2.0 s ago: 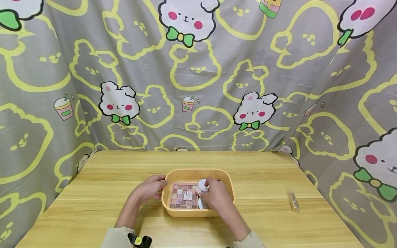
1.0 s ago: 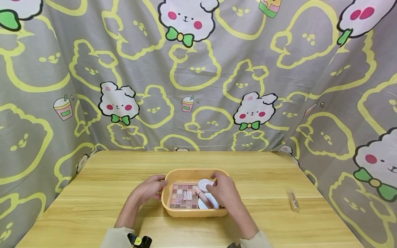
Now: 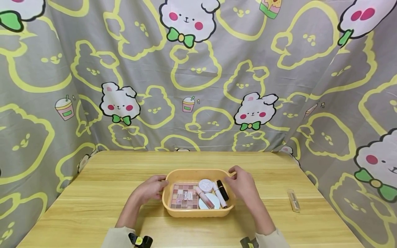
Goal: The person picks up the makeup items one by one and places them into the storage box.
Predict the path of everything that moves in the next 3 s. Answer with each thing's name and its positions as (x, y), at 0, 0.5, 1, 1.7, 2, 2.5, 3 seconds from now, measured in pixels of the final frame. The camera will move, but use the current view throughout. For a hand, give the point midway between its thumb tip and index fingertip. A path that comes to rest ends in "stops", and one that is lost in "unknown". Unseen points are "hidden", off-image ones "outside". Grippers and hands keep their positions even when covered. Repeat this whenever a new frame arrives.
right hand: (229, 177) (236, 174) (246, 171) (265, 171) (272, 172) (283, 175) (290, 177)

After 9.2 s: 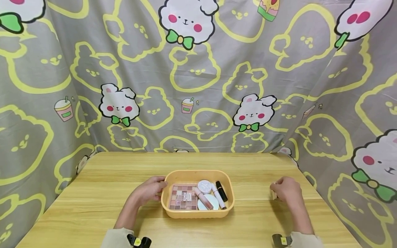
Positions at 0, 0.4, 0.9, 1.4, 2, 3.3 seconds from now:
slim clear beige makeup case: (274, 192) (268, 189) (263, 188) (259, 187) (251, 185) (231, 181)
right hand: (278, 189) (270, 186) (265, 184) (260, 182) (252, 181) (231, 179)

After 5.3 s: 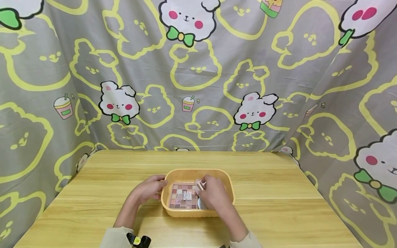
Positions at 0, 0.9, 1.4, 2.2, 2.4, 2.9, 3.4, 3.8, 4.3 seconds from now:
slim clear beige makeup case: (201, 187) (195, 194) stops
right hand: (200, 189) (195, 195) stops

